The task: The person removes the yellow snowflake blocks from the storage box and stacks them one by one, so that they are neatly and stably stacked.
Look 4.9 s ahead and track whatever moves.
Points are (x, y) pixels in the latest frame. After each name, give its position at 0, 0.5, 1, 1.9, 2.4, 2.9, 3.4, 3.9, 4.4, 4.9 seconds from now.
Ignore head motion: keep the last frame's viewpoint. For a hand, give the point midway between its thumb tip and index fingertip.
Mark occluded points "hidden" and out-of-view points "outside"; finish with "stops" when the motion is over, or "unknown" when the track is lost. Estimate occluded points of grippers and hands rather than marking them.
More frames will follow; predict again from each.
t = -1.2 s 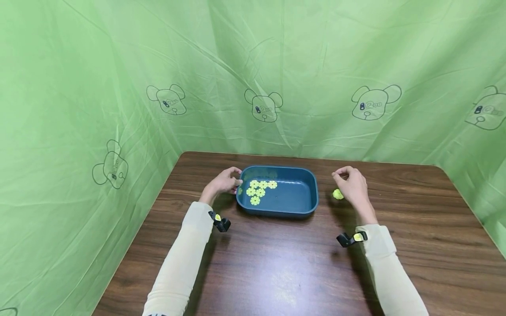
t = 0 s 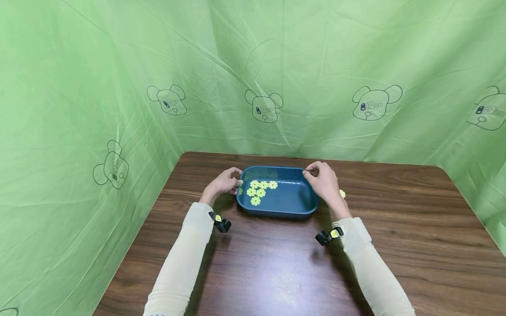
yellow snowflake block: (273, 184) (273, 184) (273, 184) (273, 187) (278, 192) (277, 188) (283, 180) (293, 177) (305, 177) (318, 178)
right hand: (306, 171) (289, 179) (281, 183) (272, 188) (278, 192) (278, 186) (285, 179) (297, 175) (309, 175) (323, 176)

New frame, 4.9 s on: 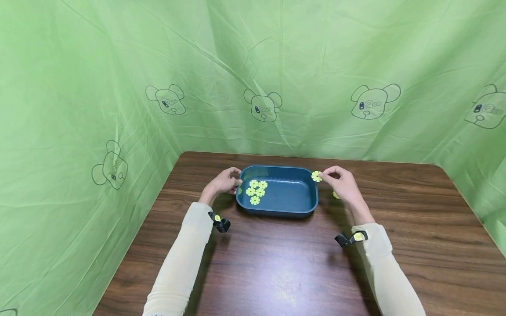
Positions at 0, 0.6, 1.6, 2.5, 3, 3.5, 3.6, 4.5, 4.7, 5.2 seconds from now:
yellow snowflake block: (317, 176) (333, 182) (340, 191) stops
right hand: (322, 175) (339, 180) (347, 192) (349, 178) (335, 170) (316, 169) (311, 170) (283, 179) (277, 182) (265, 188)

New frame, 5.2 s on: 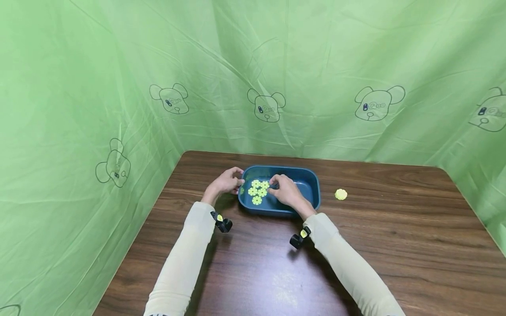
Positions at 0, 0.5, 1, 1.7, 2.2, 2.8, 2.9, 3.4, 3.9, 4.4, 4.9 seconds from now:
yellow snowflake block: (263, 192) (263, 192) (263, 193) (268, 192) (274, 183) (292, 175) (295, 175) (316, 174) (333, 179) (343, 187) (343, 192)
right hand: (268, 188) (263, 192) (262, 193) (270, 190) (277, 182) (296, 174) (299, 173) (320, 173) (339, 179) (349, 188) (350, 192)

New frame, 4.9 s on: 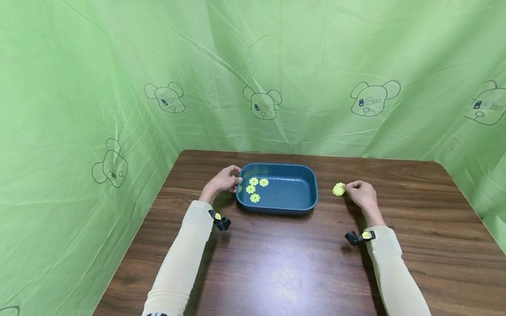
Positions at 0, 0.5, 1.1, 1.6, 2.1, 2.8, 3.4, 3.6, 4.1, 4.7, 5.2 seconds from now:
right hand: (347, 188) (344, 187) (341, 188) (339, 191) (341, 190) (327, 169) (297, 169) (287, 173) (268, 181) (257, 190) (255, 197)

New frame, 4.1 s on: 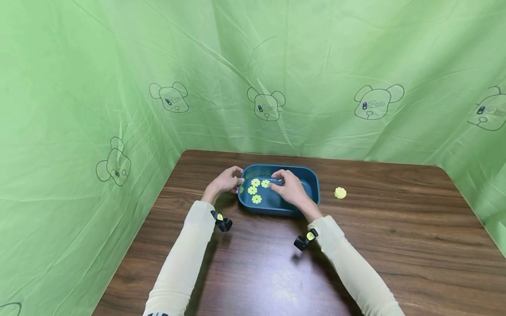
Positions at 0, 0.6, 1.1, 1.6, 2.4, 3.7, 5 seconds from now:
yellow snowflake block: (257, 199) (257, 199) (256, 199) (258, 198) (269, 185) (323, 178) (341, 190)
right hand: (270, 182) (260, 190) (257, 198) (259, 201) (269, 183) (326, 176) (347, 188)

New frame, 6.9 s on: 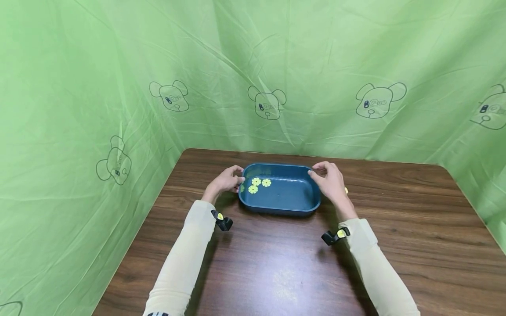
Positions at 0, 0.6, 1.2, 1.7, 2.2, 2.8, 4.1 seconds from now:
yellow snowflake block: (266, 183) (266, 183) (266, 183) (266, 182) (267, 187) (270, 192) (291, 171)
right hand: (312, 170) (287, 174) (270, 180) (265, 182) (266, 188) (271, 192) (296, 170)

